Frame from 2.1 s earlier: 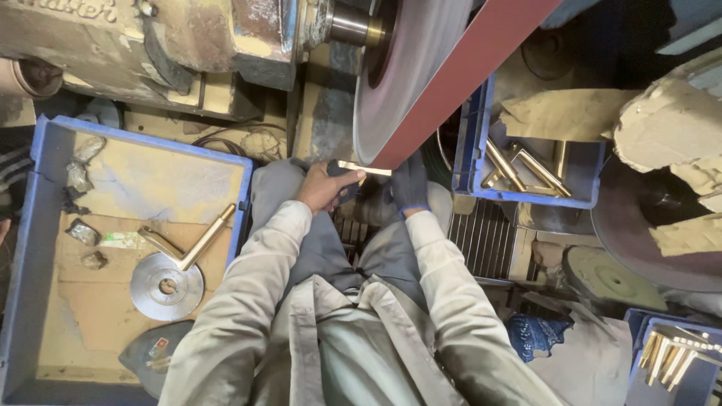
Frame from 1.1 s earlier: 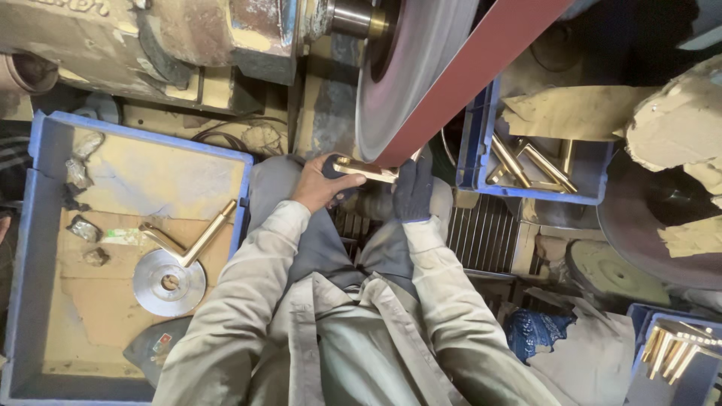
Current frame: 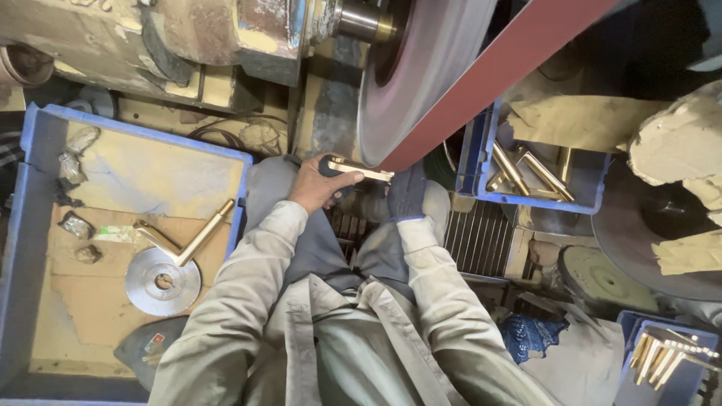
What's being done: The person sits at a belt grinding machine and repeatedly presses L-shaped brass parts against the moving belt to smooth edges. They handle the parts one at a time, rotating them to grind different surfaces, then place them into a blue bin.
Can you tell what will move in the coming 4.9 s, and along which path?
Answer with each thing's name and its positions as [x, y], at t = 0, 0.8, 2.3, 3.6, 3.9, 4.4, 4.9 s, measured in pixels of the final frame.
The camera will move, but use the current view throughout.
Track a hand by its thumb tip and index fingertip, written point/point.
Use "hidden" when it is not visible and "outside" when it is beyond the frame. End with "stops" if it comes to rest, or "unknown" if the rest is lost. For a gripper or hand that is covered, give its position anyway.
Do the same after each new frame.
L-shaped brass part: [370, 173] [403, 237] [382, 249] [373, 235] [378, 225] [389, 261] [406, 278]
dark cloth pad: [333, 174] [330, 225] [348, 208] [345, 195] [347, 195] [346, 229] [358, 252]
left hand: [360, 175]/[350, 169] [336, 189]/[351, 204] [359, 196]/[362, 196] [357, 177]/[357, 186] [356, 173]/[357, 186] [359, 218]/[362, 217] [369, 242]/[375, 221]
right hand: [387, 185]/[391, 167] [399, 244]/[411, 221] [406, 245]/[392, 234] [396, 233]/[384, 231] [404, 220]/[393, 219] [415, 250]/[399, 244] [436, 263]/[416, 254]

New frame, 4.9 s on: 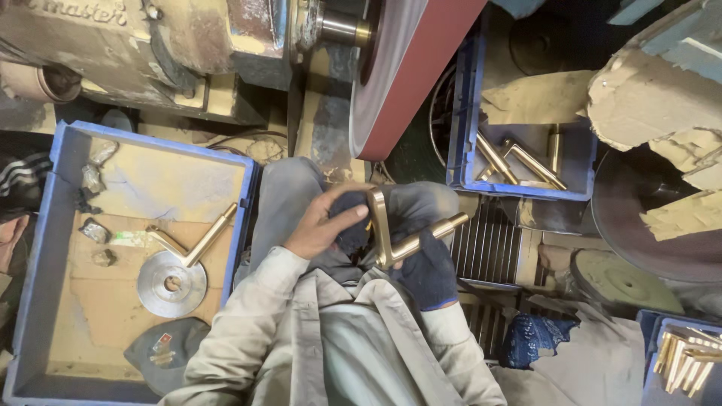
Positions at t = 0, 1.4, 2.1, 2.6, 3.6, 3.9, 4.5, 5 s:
L-shaped brass part: [399, 248] [389, 199] [385, 183] [383, 172] [378, 168] [383, 175] [404, 220] [428, 254]
dark cloth pad: [352, 222] [349, 180] [345, 173] [343, 169] [340, 169] [343, 170] [353, 187] [365, 218]
left hand: [362, 211]/[368, 194] [353, 165]/[355, 168] [349, 156]/[350, 161] [345, 151]/[347, 160] [339, 151]/[341, 162] [345, 152]/[345, 163] [362, 178]/[362, 181] [377, 215]/[381, 188]
right hand: [428, 233]/[410, 228] [418, 192]/[401, 188] [413, 175]/[396, 172] [410, 163]/[396, 165] [404, 157]/[387, 158] [410, 167]/[394, 169] [433, 210]/[414, 206] [464, 241]/[440, 222]

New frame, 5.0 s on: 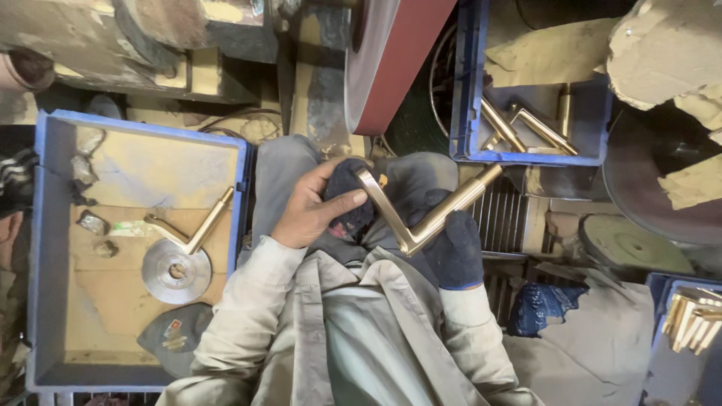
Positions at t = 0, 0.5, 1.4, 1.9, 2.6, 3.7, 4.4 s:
L-shaped brass part: [420, 233] [414, 233] [378, 157] [374, 146] [369, 139] [415, 226] [418, 219]
dark cloth pad: [350, 200] [350, 191] [337, 152] [335, 147] [333, 145] [336, 216] [341, 205]
left hand: [362, 196]/[365, 166] [357, 180]/[364, 155] [339, 134]/[343, 136] [335, 129]/[338, 133] [329, 127]/[333, 134] [354, 212]/[347, 186] [358, 198]/[355, 171]
right hand: [457, 218]/[431, 197] [473, 209]/[437, 203] [417, 145]/[401, 144] [409, 130]/[392, 129] [403, 121]/[378, 122] [455, 181]/[423, 178] [458, 182]/[430, 177]

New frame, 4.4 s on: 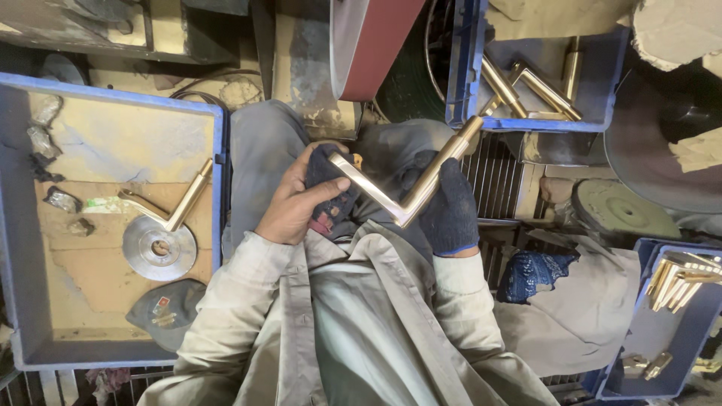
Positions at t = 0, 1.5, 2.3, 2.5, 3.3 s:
L-shaped brass part: [413, 203] [367, 118] [364, 116] [362, 117] [394, 200]
dark cloth pad: [329, 189] [331, 137] [330, 135] [328, 136] [346, 203]
left hand: [348, 182]/[344, 152] [328, 119]/[341, 115] [326, 112]/[337, 113] [324, 115]/[337, 116] [357, 198]/[364, 169]
right hand: [455, 162]/[426, 155] [400, 105]/[373, 110] [393, 98]/[366, 102] [391, 101]/[364, 103] [435, 176]/[418, 163]

